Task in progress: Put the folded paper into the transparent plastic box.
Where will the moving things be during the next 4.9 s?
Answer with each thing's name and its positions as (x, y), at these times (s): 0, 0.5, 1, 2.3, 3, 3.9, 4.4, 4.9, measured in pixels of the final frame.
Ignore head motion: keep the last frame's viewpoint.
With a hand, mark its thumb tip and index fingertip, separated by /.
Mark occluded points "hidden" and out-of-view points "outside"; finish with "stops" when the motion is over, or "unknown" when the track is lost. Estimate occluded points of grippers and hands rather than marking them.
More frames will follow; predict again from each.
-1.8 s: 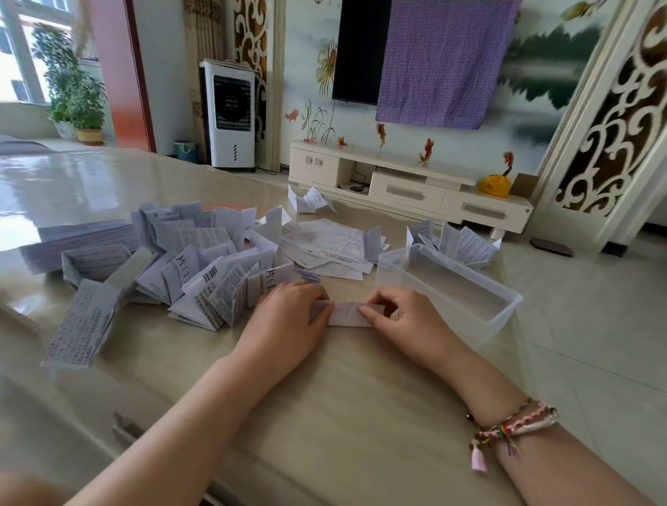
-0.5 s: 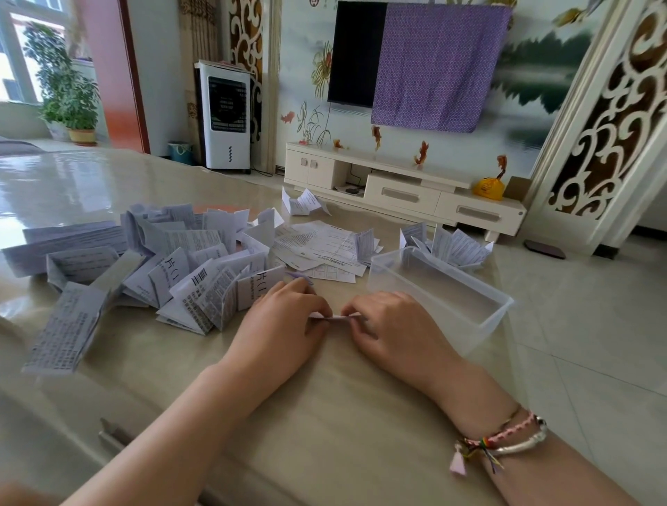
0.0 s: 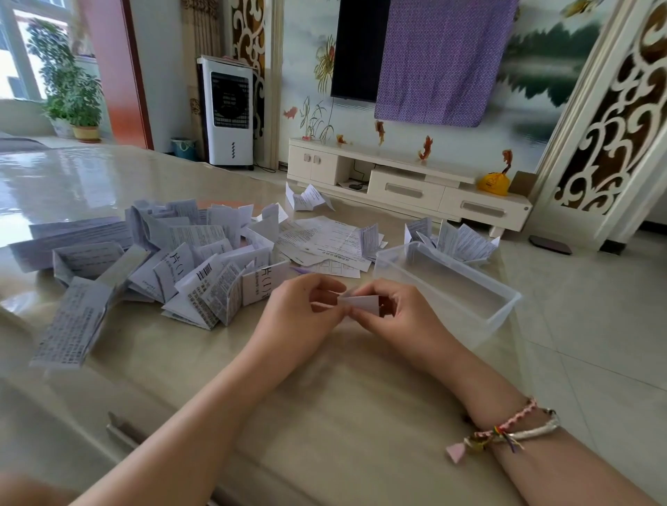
white printed paper leaflet: (360, 305) (351, 302) (368, 238) hidden (378, 247) stops
white printed paper leaflet: (327, 239) (327, 239) (327, 239) (313, 210) (339, 309) (341, 327) stops
left hand: (344, 306)/(345, 290) (337, 303)/(340, 299) (304, 270)/(315, 276) (295, 285)/(309, 282) (322, 335)/(332, 329) (311, 310)/(314, 290) (314, 313)/(315, 300) (307, 322)/(314, 296)
right hand: (343, 309)/(342, 302) (360, 291)/(367, 296) (385, 231)/(370, 231) (342, 199)/(341, 209) (388, 361)/(367, 341) (374, 310)/(392, 329) (374, 306)/(390, 318) (390, 335)/(378, 315)

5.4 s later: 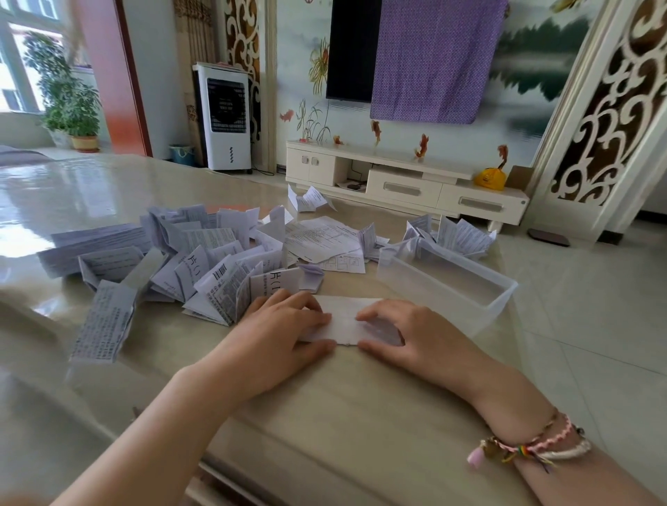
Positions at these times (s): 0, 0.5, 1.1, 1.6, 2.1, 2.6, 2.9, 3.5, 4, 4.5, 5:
left hand: (338, 333)/(339, 310) (329, 317)/(330, 322) (325, 306)/(317, 286) (323, 303)/(317, 294) (344, 309)/(336, 306) (297, 330)/(337, 303) (299, 323)/(344, 306) (337, 324)/(346, 314) (312, 314)/(320, 283) (349, 325)/(343, 311) (344, 333)/(336, 316)
right hand: (357, 342)/(356, 318) (362, 334)/(358, 318) (362, 303)/(379, 309) (362, 296)/(378, 300) (349, 316)/(364, 286) (372, 320)/(365, 306) (371, 327)/(357, 319) (360, 339)/(351, 331) (351, 312)/(373, 326) (338, 321)/(366, 312) (374, 330)/(368, 316)

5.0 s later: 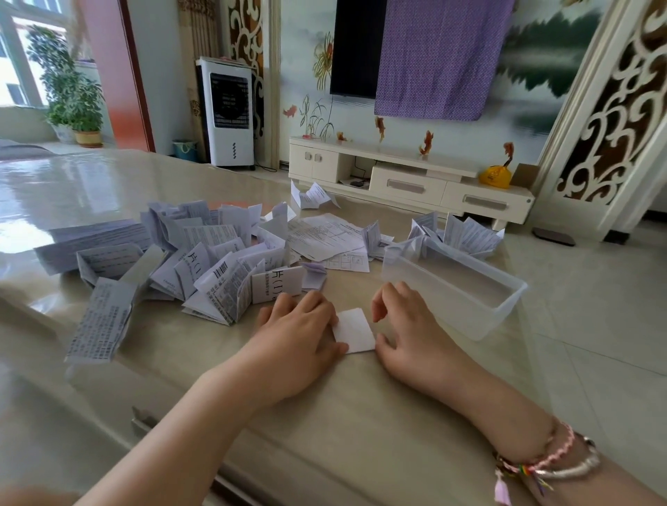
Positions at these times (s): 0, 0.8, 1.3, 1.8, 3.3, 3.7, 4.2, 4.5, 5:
white printed paper leaflet: (353, 331) (394, 217) (394, 226) (394, 234) stops
white printed paper leaflet: (325, 236) (325, 236) (325, 236) (307, 228) (353, 329) (360, 329) (360, 328) (361, 328) (369, 330)
left hand: (348, 335)/(339, 317) (298, 289)/(324, 290) (296, 279)/(322, 281) (297, 288)/(319, 284) (331, 331)/(313, 278) (344, 336)/(343, 299) (346, 325)/(340, 313) (365, 340)/(337, 321) (361, 339)/(338, 314)
right hand: (378, 331)/(373, 317) (417, 205)/(411, 203) (343, 235)/(344, 225) (332, 235)/(329, 241) (379, 309)/(387, 296) (376, 312)/(384, 281) (375, 308)/(384, 273) (352, 345)/(367, 283) (417, 332)/(401, 297)

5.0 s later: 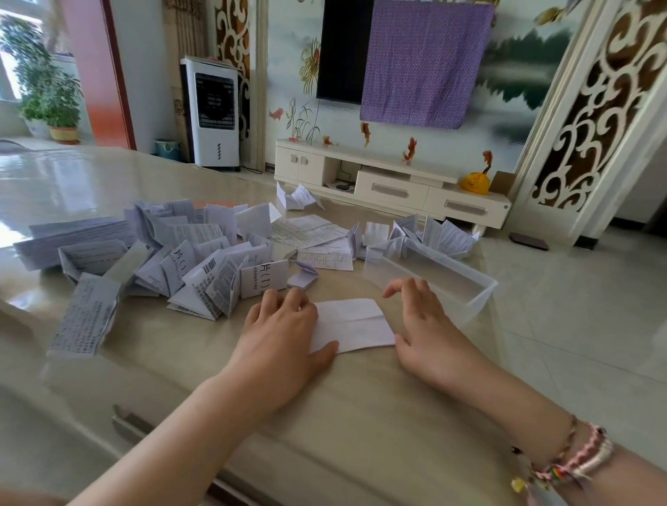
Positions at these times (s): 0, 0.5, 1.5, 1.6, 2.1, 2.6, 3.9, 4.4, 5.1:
white printed paper leaflet: (350, 324) (351, 323) (344, 324) (341, 321) (329, 309) (331, 313) (344, 311) (340, 309) (326, 307)
left hand: (343, 332)/(321, 310) (357, 333)/(322, 318) (342, 335)/(329, 303) (347, 345)/(331, 310) (307, 288)/(298, 288) (309, 292)/(304, 284) (294, 317)/(320, 300) (327, 306)/(341, 291) (301, 324)/(316, 304)
right hand: (396, 326)/(381, 293) (351, 337)/(370, 309) (363, 343)/(349, 323) (367, 338)/(350, 328) (341, 292)/(348, 296) (339, 293)/(350, 294) (384, 309)/(373, 291) (371, 299)/(342, 293) (325, 305)/(332, 320)

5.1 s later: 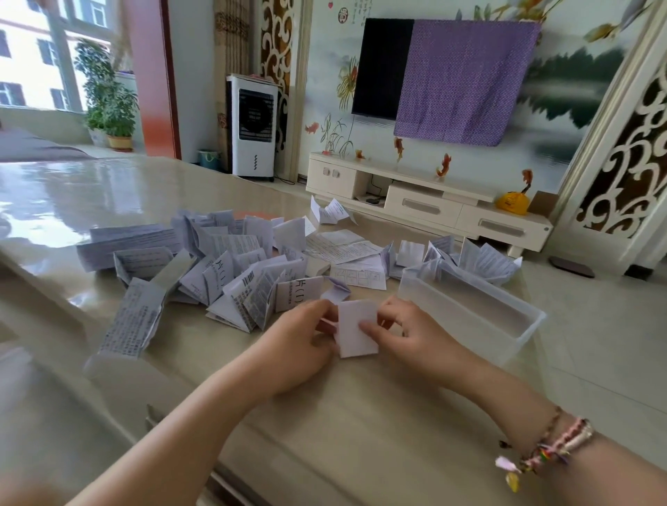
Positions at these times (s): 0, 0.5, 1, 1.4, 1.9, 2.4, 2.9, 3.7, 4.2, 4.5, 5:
white printed paper leaflet: (357, 328) (351, 331) (353, 333) (354, 335) (352, 334) (397, 238) hidden hidden hidden hidden hidden
white printed paper leaflet: (342, 246) (342, 246) (342, 246) (342, 246) (342, 246) (342, 246) (342, 246) (335, 231) (355, 269) (373, 310) (373, 337)
left hand: (331, 343)/(347, 324) (347, 326)/(344, 303) (352, 329)/(347, 318) (349, 330)/(343, 320) (330, 313)/(339, 308) (315, 295)/(329, 289) (306, 299)/(328, 296) (306, 299)/(326, 298) (328, 315)/(319, 292) (340, 344)/(352, 297) (346, 327)/(340, 306)
right hand: (357, 325)/(363, 341) (351, 322)/(362, 337) (351, 323)/(369, 311) (378, 338)/(373, 323) (369, 354)/(369, 347) (421, 244)/(405, 237) (344, 256)/(339, 240) (369, 221)/(364, 224) (401, 282)/(409, 279) (423, 351)/(434, 349) (406, 318)/(408, 348)

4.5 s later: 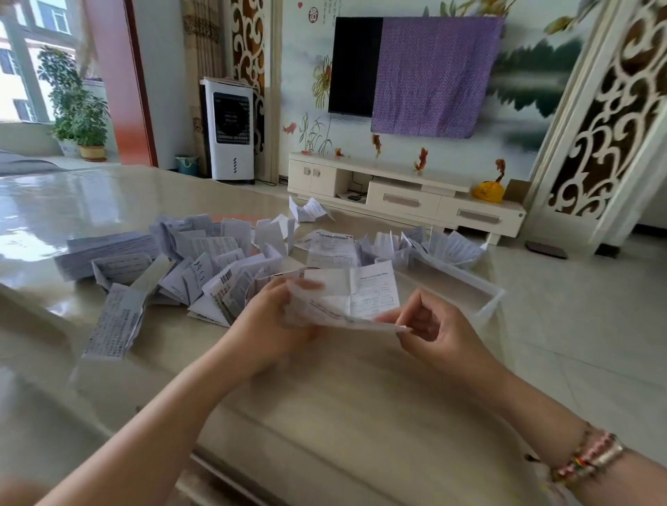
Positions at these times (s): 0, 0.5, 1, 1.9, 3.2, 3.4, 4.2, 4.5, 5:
white printed paper leaflet: (346, 297) (348, 322) (346, 337) (352, 323) (358, 320) (356, 324) (340, 317) stops
left hand: (318, 331)/(326, 287) (322, 315)/(316, 296) (316, 328)/(322, 312) (350, 332)/(338, 344) (343, 312)/(343, 306) (344, 322)/(345, 303) (312, 310)/(325, 296) (337, 316)/(335, 299) (354, 337)/(337, 285)
right hand: (394, 332)/(404, 329) (378, 303)/(382, 331) (373, 319)/(390, 311) (367, 346)/(358, 335) (356, 340)/(357, 318) (356, 338)/(352, 312) (333, 322)/(338, 284) (342, 323)/(350, 281) (353, 306)/(355, 294)

